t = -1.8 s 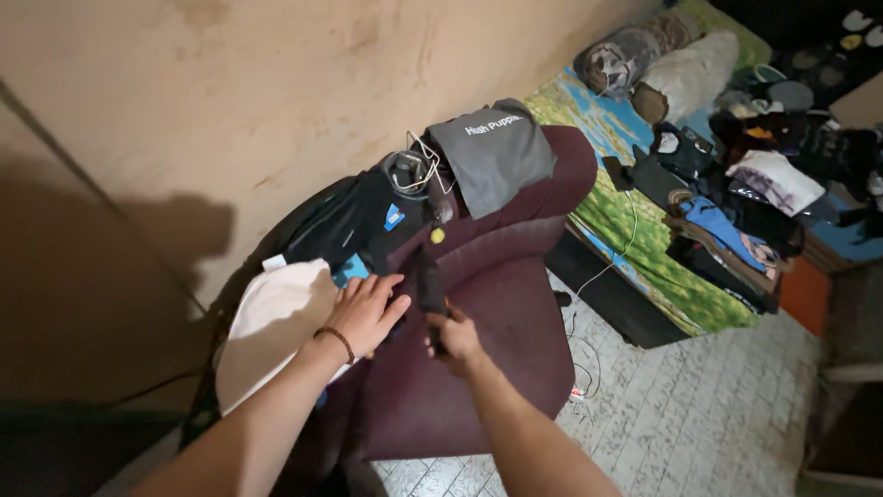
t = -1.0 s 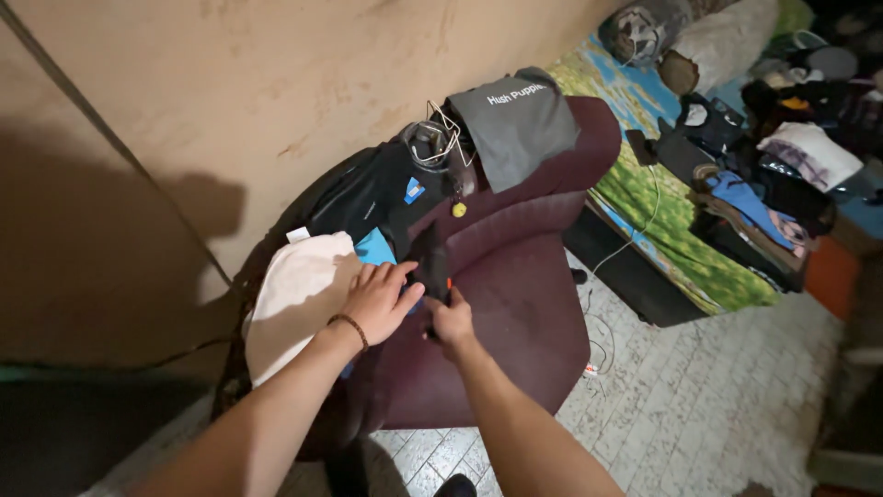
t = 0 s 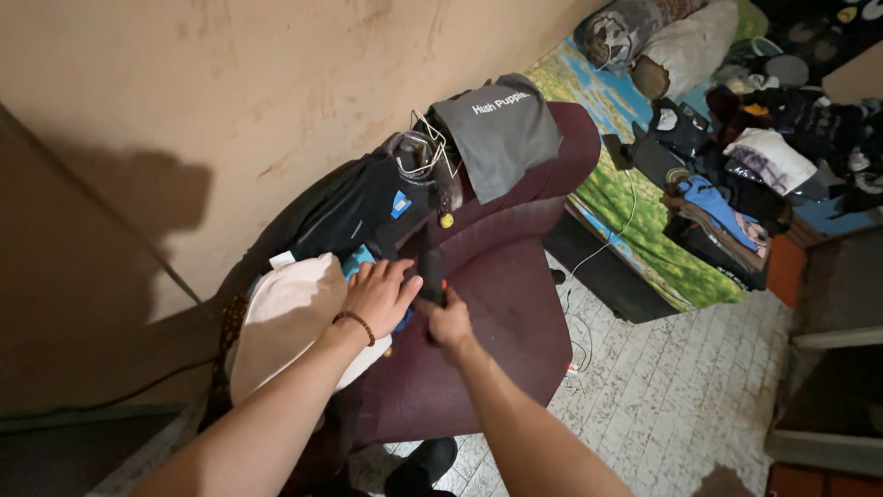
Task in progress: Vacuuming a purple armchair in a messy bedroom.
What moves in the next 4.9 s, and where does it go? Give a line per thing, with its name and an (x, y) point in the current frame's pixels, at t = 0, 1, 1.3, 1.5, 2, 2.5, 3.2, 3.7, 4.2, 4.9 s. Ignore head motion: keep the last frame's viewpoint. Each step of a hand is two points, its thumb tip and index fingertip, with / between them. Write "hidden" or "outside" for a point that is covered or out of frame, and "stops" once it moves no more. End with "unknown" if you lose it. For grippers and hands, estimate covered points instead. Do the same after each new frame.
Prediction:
black handheld vacuum cleaner: (432, 276) (431, 278) (434, 274) (434, 281) (440, 284) (440, 283) (439, 288) (441, 275) (440, 272) (450, 266)
left hand: (417, 281)/(407, 263) (416, 277)/(407, 260) (415, 277)/(406, 260) (414, 276)/(405, 260) (416, 276)/(408, 260) (416, 278)/(408, 262) (418, 278)/(411, 262) (419, 283)/(411, 266) (422, 284)/(414, 268) (446, 283)/(438, 267)
right hand: (419, 301)/(427, 292) (421, 304)/(425, 297) (429, 298)/(430, 291) (428, 307)/(429, 300) (435, 310)/(436, 303) (438, 306)/(436, 300) (436, 313)/(435, 303) (437, 296)/(437, 291) (433, 295)/(436, 290) (446, 286)/(442, 284)

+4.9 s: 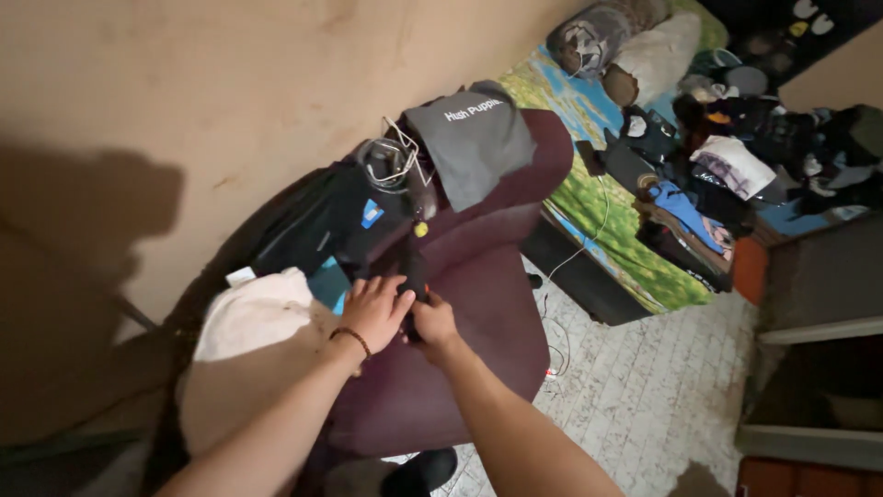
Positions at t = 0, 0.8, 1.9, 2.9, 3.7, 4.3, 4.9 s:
black handheld vacuum cleaner: (414, 277) (444, 288) (420, 395) (394, 415) (396, 377) (416, 383) (420, 378)
left hand: (409, 295)/(401, 279) (461, 312)/(451, 316) (425, 443)/(402, 403) (383, 455)/(370, 430) (378, 405)/(380, 373) (397, 408)/(400, 376) (401, 399)/(404, 368)
right hand: (409, 298)/(405, 296) (446, 329)/(461, 304) (475, 430)/(495, 396) (461, 425)/(476, 395) (433, 372)/(446, 348) (439, 372)/(451, 349) (438, 365)/(450, 344)

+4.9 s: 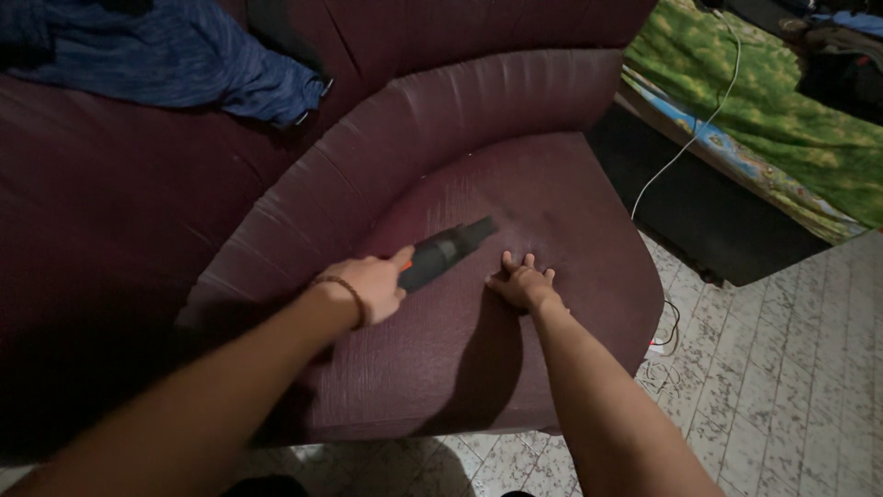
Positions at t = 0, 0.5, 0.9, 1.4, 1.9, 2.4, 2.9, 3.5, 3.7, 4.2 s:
black handheld vacuum cleaner: (435, 257) (439, 255) (432, 255) (446, 263) (454, 261) (455, 262) (459, 264) (466, 262) (479, 261) (486, 261)
left hand: (398, 291)/(405, 243) (404, 287)/(411, 240) (402, 289)/(408, 241) (413, 301)/(418, 251) (423, 295)/(428, 249) (421, 293)/(428, 244) (422, 296)/(430, 248) (430, 297)/(434, 250) (447, 294)/(450, 246) (449, 295)/(459, 248)
right hand: (485, 280)/(505, 253) (484, 278)/(505, 252) (493, 282)/(515, 252) (495, 295)/(527, 253) (494, 295)/(524, 253) (491, 295)/(521, 256) (491, 294)/(520, 253) (494, 294)/(526, 253) stops

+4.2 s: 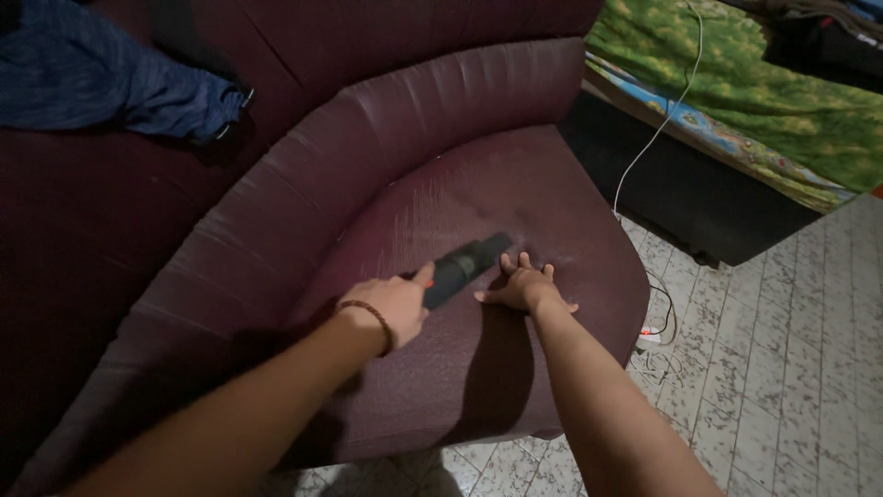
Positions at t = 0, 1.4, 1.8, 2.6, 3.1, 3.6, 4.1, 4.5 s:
black handheld vacuum cleaner: (454, 271) (477, 257) (483, 255) (478, 255) (478, 258) (472, 265) (473, 271) (467, 271)
left hand: (419, 311)/(426, 261) (443, 304)/(450, 253) (451, 301)/(455, 250) (450, 295)/(451, 248) (446, 298)/(450, 252) (450, 305)/(445, 264) (443, 308)/(447, 276) (443, 312)/(443, 269)

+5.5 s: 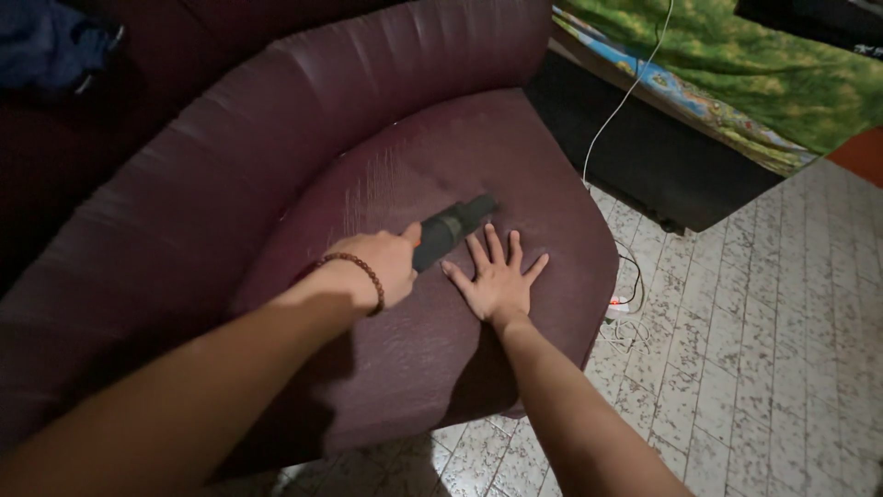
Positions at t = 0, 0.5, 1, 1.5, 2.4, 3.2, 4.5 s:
black handheld vacuum cleaner: (437, 236) (437, 237) (442, 241) (448, 238) (427, 231) (396, 242) (408, 222)
left hand: (408, 273)/(410, 236) (404, 275)/(407, 223) (406, 277)/(412, 225) (415, 273)/(418, 220) (395, 270)/(396, 222) (362, 285)/(365, 231) (379, 270)/(371, 226)

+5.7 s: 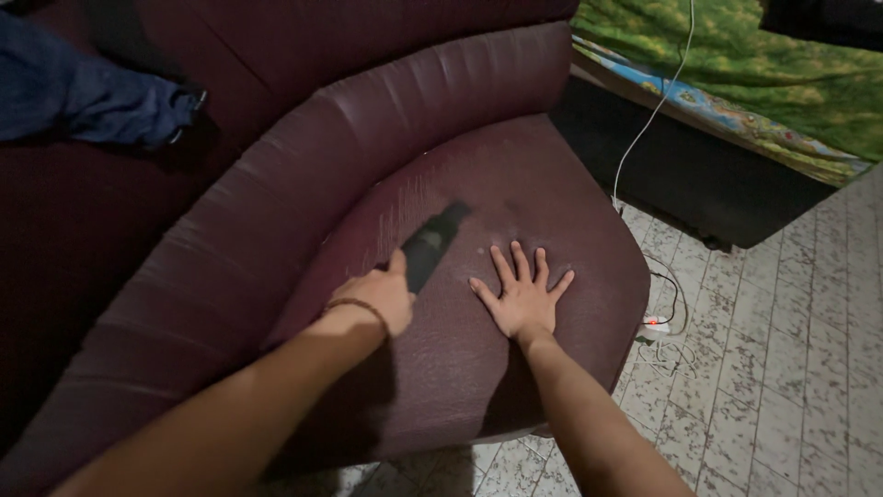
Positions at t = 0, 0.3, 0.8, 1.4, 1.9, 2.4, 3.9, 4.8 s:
black handheld vacuum cleaner: (426, 248) (418, 246) (409, 242) (408, 243) (411, 247) (418, 249) (465, 242) (470, 251)
left hand: (405, 296)/(392, 252) (402, 299)/(385, 247) (394, 293)/(378, 247) (392, 289)/(377, 248) (386, 286)/(382, 252) (391, 288)/(389, 253) (444, 280)/(438, 246) (445, 288)/(444, 251)

